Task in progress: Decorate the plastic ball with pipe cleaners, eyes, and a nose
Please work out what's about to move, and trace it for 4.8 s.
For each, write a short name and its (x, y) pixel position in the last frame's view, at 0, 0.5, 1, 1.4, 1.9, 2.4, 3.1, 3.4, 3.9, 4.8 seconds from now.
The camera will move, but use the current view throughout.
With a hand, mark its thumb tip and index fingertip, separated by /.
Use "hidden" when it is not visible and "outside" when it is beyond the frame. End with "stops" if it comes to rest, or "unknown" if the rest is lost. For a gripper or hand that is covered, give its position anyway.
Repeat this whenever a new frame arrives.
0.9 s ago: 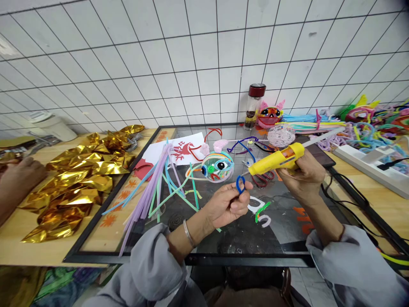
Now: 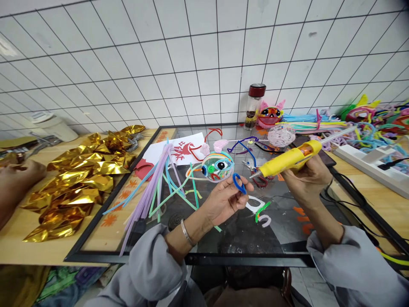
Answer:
yellow hot glue gun: (291, 159) (287, 162) (283, 164) (282, 164) (327, 145) (282, 158) (278, 160) (278, 159) (281, 161) (281, 161)
blue pipe cleaner loop: (239, 182) (235, 180) (235, 180) (235, 180) (237, 180) (243, 185) (244, 185) (245, 186) (245, 186) (255, 193)
left hand: (246, 184)/(245, 184) (242, 179)/(238, 178) (243, 180)/(236, 179) (244, 179)/(237, 179) (244, 180)/(241, 179) (247, 184)/(246, 183) (248, 185)/(246, 185) (248, 185)/(248, 185) (250, 186)/(249, 185) (260, 191)/(256, 192)
right hand: (280, 163)/(288, 168) (280, 164)/(289, 172) (276, 165)/(291, 174) (275, 166)/(288, 173) (315, 143)/(308, 143) (281, 163)/(290, 162) (277, 164)/(286, 164) (274, 162)/(286, 164) (273, 161)/(277, 157) (307, 156)/(324, 147)

